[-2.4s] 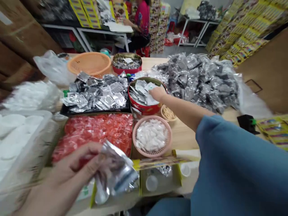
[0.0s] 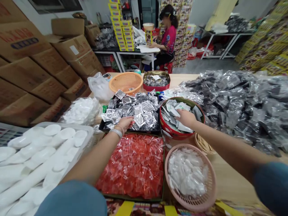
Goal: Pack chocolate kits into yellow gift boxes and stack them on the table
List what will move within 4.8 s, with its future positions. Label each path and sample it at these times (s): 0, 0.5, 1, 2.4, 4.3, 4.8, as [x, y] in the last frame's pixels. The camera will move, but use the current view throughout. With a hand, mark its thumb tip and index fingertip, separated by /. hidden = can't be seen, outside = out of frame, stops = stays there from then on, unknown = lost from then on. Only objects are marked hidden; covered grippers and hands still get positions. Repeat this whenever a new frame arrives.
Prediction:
left hand: [133, 121]/[134, 118] [142, 115]/[139, 116] [144, 123]/[144, 123] [144, 119]/[139, 120] unknown
right hand: [177, 118]/[178, 113] [180, 110]/[180, 111] [189, 113]/[185, 112] [188, 155]/[185, 150] outside [236, 182]/[232, 180]

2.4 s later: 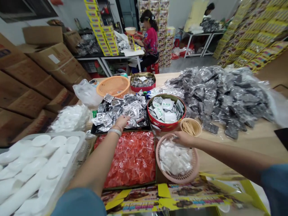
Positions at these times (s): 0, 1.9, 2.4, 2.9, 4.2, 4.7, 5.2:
silver foil sachet: hidden hidden hidden hidden [131, 117] [129, 127] outside
white sachet with green print: hidden hidden hidden hidden hidden [180, 110] [241, 139]
left hand: [133, 117]/[129, 118] outside [142, 154]/[138, 144] [134, 141]/[137, 141] [132, 119]/[130, 122] [132, 122]/[127, 131] outside
right hand: [174, 140]/[171, 138] outside [212, 155]/[210, 154] [208, 150]/[205, 153] [183, 115]/[183, 114] [178, 111]/[180, 112] unknown

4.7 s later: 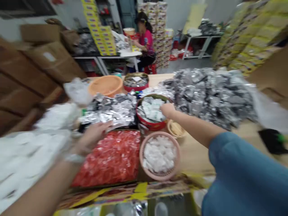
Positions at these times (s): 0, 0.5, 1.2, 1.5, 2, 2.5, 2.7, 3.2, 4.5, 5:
bunch of wrapped chocolate packets: hidden hidden hidden hidden [200, 122] [204, 123] [207, 136] [205, 129] [247, 123] outside
silver foil sachet: [108, 125] outside [287, 179] [287, 179] hidden hidden hidden hidden hidden hidden
white sachet with green print: [160, 108] [202, 132] [282, 177] stops
left hand: [109, 120]/[103, 129] outside outside/[243, 188] [212, 127]/[202, 126] [202, 122]/[200, 120] [207, 123]/[201, 116] [211, 134]/[208, 133] [202, 136]/[206, 135] unknown

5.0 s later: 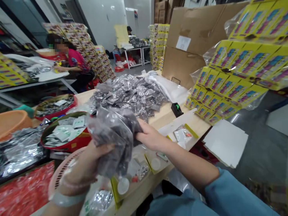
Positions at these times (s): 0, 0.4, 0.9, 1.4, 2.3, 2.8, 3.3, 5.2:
bunch of wrapped chocolate packets: [115, 139] [150, 165] outside outside outside outside outside hidden
wrapped chocolate packet: hidden hidden hidden [168, 175] [164, 152] stops
wrapped chocolate packet: hidden hidden hidden hidden [140, 166] [134, 171] stops
right hand: [135, 137]/[124, 133] [192, 136]/[191, 129] [158, 182]/[155, 183] [166, 179]/[164, 173] [136, 169]/[137, 163] outside outside unknown

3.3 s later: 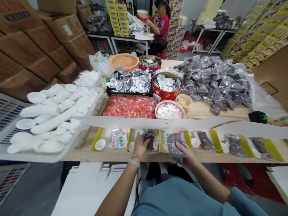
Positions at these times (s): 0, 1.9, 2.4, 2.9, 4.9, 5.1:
yellow gift box: [262, 148] [262, 148] [262, 148] [262, 148] outside outside
left hand: [153, 138]/[147, 133] [182, 151]/[182, 147] [177, 144]/[175, 140] [252, 160]/[255, 160] outside [286, 150]/[278, 141]

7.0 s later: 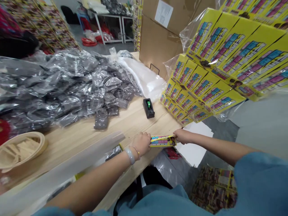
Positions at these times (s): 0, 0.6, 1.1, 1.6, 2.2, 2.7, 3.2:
black tape dispenser: [148, 108] [148, 108] [148, 106] [154, 105] [153, 104] stops
yellow gift box: [161, 142] [163, 144] [147, 133] [136, 106] [133, 100] [133, 104] [133, 104]
left hand: [149, 146]/[149, 140] [156, 149]/[164, 141] [141, 142]/[150, 131] [133, 110]/[139, 104] [126, 106]/[134, 102] [128, 110]/[133, 106] [122, 112]/[129, 108]
right hand: [179, 140]/[177, 142] [170, 157]/[169, 137] [148, 114]/[153, 103] [157, 109]/[158, 109] [147, 106]/[147, 111] unknown

